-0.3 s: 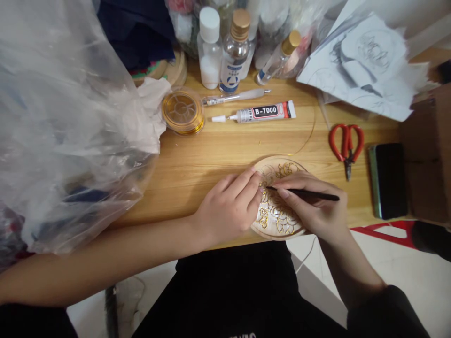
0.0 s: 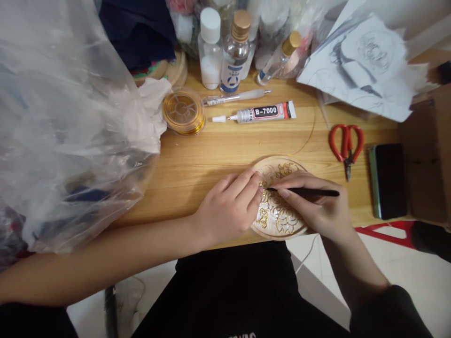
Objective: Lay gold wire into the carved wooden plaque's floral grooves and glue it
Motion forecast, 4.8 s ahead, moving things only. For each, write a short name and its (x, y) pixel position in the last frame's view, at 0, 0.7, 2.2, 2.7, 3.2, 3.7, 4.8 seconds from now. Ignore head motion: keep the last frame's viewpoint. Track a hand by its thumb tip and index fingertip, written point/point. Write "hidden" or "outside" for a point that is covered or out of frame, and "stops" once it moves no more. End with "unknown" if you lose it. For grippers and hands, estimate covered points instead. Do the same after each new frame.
black tweezers: (303, 192) (301, 193) (302, 195) (311, 195) (301, 195) (291, 210) (298, 205)
right hand: (278, 192)/(276, 189) (278, 194)/(274, 187) (277, 193)/(273, 189) (282, 192)/(279, 187) (276, 194)/(275, 188) (272, 199)/(269, 196) (277, 196)/(272, 193)

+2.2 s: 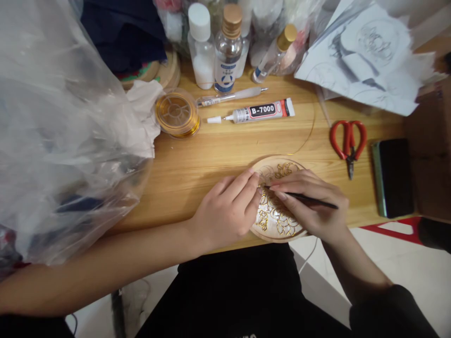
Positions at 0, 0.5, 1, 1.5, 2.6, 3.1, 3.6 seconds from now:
black tweezers: (302, 197) (312, 197) (301, 197) (291, 213) (298, 208) (304, 211) (297, 208)

